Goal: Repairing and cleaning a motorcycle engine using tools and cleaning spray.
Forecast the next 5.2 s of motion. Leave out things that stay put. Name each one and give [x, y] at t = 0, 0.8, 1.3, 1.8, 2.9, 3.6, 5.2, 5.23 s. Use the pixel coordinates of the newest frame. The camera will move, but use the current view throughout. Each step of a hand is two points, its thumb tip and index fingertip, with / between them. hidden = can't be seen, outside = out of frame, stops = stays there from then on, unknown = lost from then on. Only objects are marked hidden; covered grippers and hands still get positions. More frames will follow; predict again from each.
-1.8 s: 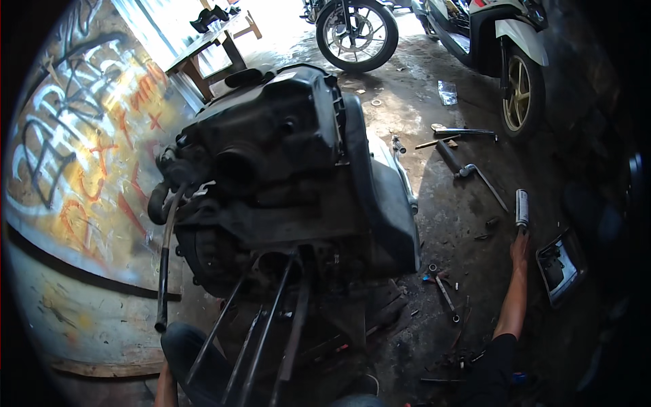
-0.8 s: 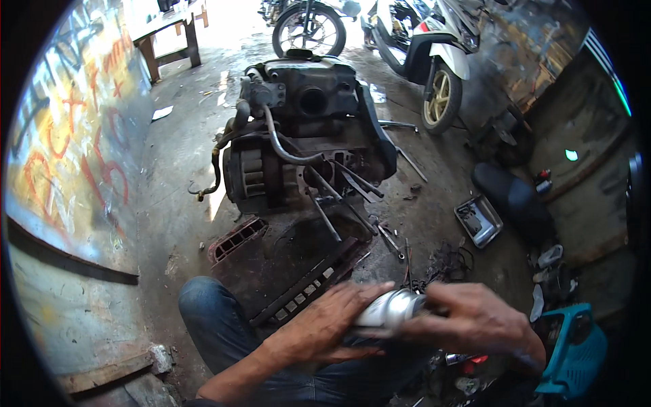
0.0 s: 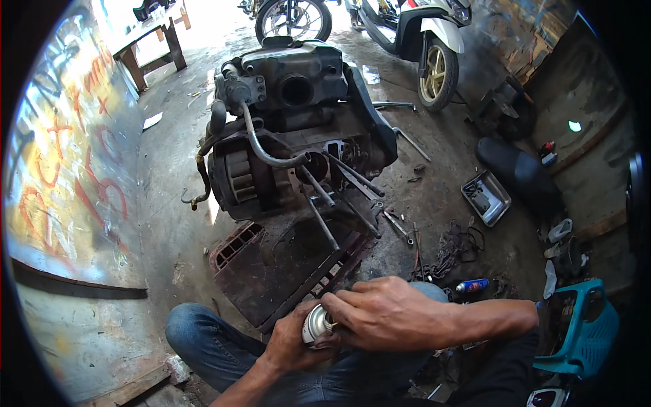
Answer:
gas canister with brass torch head: [318, 328] [324, 325] [299, 328] [342, 329] [361, 291] [369, 294] [377, 290] [377, 290]
left hand: [339, 345]/[319, 302] [341, 346]/[321, 300] [321, 347]/[287, 309] [357, 346]/[316, 318] [365, 303]/[356, 280] [375, 306]/[379, 281] [361, 274]/[364, 271] [360, 273]/[364, 270]
right hand: [343, 331]/[337, 304] [357, 340]/[362, 300] [452, 299]/[426, 284] [357, 370]/[367, 339] [375, 369]/[373, 365] [373, 366]/[371, 363] [357, 378]/[362, 372] [357, 379]/[363, 373]

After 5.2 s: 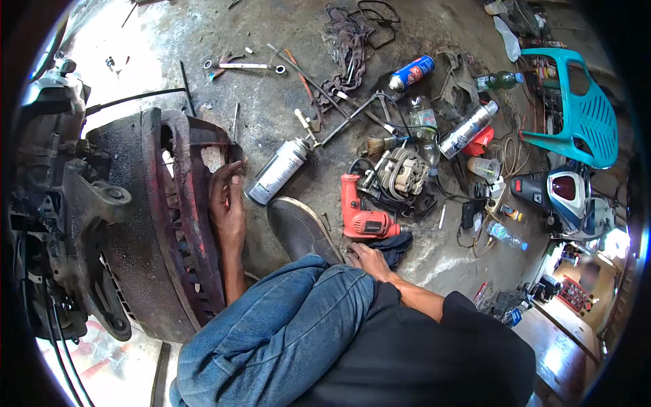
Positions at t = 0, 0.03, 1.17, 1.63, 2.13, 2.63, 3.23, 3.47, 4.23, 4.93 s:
metal parts tray: outside outside outside outside outside outside outside outside [295, 19] [295, 19]
left hand: [238, 178]/[241, 167] [237, 179]/[240, 167] [235, 181]/[238, 170] [250, 186]/[249, 173] [261, 198]/[259, 187] [261, 254]/[257, 242] [261, 240]/[256, 225] [273, 259]/[267, 241] [270, 327]/[259, 304] [60, 283]/[79, 262]
right hand: [350, 256]/[351, 245] [351, 256]/[352, 246] [395, 261]/[403, 248] [368, 236]/[370, 212] [360, 239]/[370, 209] [329, 49]/[341, 21] [352, 7]/outside [343, 29]/[336, 19] [294, 56]/[297, 55] [262, 47]/[271, 50]

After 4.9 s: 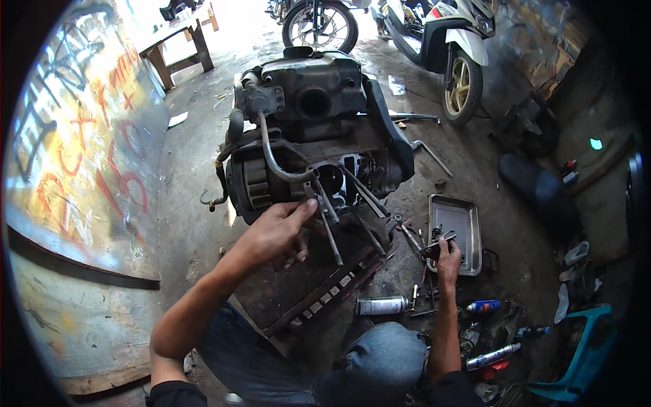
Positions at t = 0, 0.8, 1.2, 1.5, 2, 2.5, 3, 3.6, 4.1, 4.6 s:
long steel bolt with nut: [439, 242] [349, 196] [347, 199] [343, 199] [328, 197] [334, 195] [328, 201] hidden hidden hidden
left hand: [310, 205]/[312, 216] [318, 192]/[332, 207] [315, 193]/[333, 213] [318, 197]/[323, 214] [306, 195]/[307, 203] [327, 203]/[321, 189] [329, 209]/[324, 194] [306, 194]/[304, 190] [294, 194]/[295, 186] [295, 198]/[291, 192]
right hand: [436, 240]/[436, 243] [399, 191]/[402, 188] [381, 192]/[379, 190] [377, 197]/[369, 190] [358, 194]/[348, 199] [356, 195]/[351, 194] [367, 204]/[359, 200] [399, 362]/[384, 350] [379, 372]/[365, 369] [382, 333]/[374, 331]

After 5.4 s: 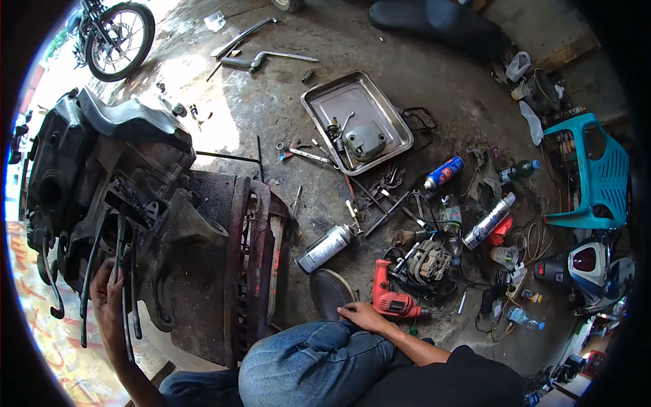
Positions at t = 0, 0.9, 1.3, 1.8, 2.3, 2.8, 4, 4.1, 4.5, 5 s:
dark deep socket: [307, 75] [310, 78] [298, 84] [213, 137] [105, 372] [109, 322] [110, 285] [112, 281] [113, 277] [114, 276]
long steel bolt with nut: hidden hidden hidden [127, 269] [127, 269] [130, 262] [127, 251] [131, 245] [138, 230] [127, 238]
left hand: [113, 276]/[108, 262] [125, 295]/[127, 282] [113, 309]/[105, 287] [98, 385]/[58, 351] [123, 362]/[103, 341] [124, 317]/[111, 306] [128, 278]/[111, 269] [130, 276]/[113, 266] [131, 273]/[117, 261] [132, 265]/[117, 256]
right hand: [339, 309]/[342, 314] [301, 89]/[306, 77] [303, 86]/[305, 83] [264, 121]/[235, 100] [132, 263]/[123, 230] [159, 214]/[170, 206] [148, 221]/[160, 208] [154, 216]/[162, 206] [158, 201]/[162, 205] [155, 226]/[159, 205]

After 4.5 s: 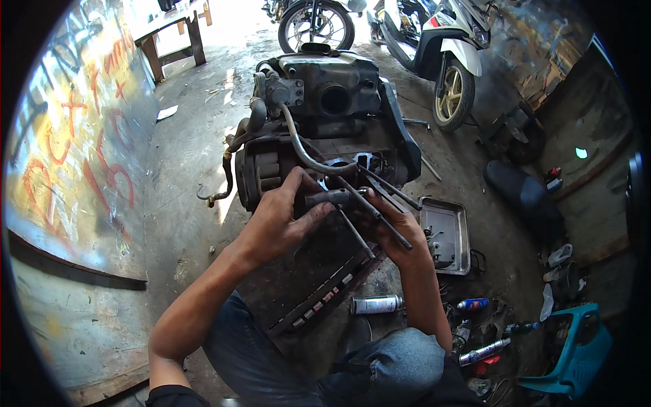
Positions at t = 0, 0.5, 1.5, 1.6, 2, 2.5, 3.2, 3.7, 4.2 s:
left hand: [329, 209]/[313, 190] [333, 206]/[315, 188] [335, 208]/[334, 190] [336, 208]/[334, 190] [334, 207]/[331, 192] [332, 208]/[328, 197] [331, 218]/[329, 199] [323, 217]/[321, 201] [295, 193]/[281, 176]
right hand: [375, 192]/[366, 195] [374, 203]/[367, 193] [369, 201]/[362, 196] [371, 194]/[362, 197] [371, 194]/[361, 196] [368, 204]/[357, 200] [367, 208]/[360, 205] [368, 217]/[353, 209] [391, 323]/[385, 318]

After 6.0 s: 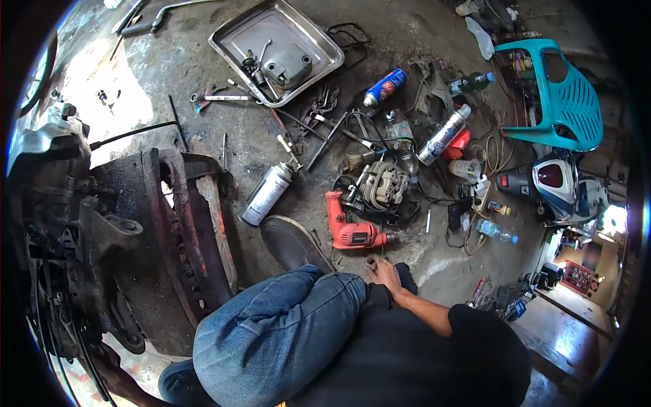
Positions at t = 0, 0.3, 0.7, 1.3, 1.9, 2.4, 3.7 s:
small steel wrench: hidden hidden hidden hidden [387, 107] [396, 118] [342, 146]
left hand: [89, 353]/[85, 341] [89, 355]/[79, 342] [88, 349]/[77, 341] [86, 309]/[84, 294] [71, 336]/[75, 315] [68, 330]/[79, 322] [65, 333]/[66, 311]
right hand: [368, 269]/[372, 262] [370, 262]/[374, 260] [382, 219]/[393, 206] [380, 129]/[383, 129] [387, 115]/[392, 112] [392, 116]/[393, 123] [353, 166]/[347, 162]

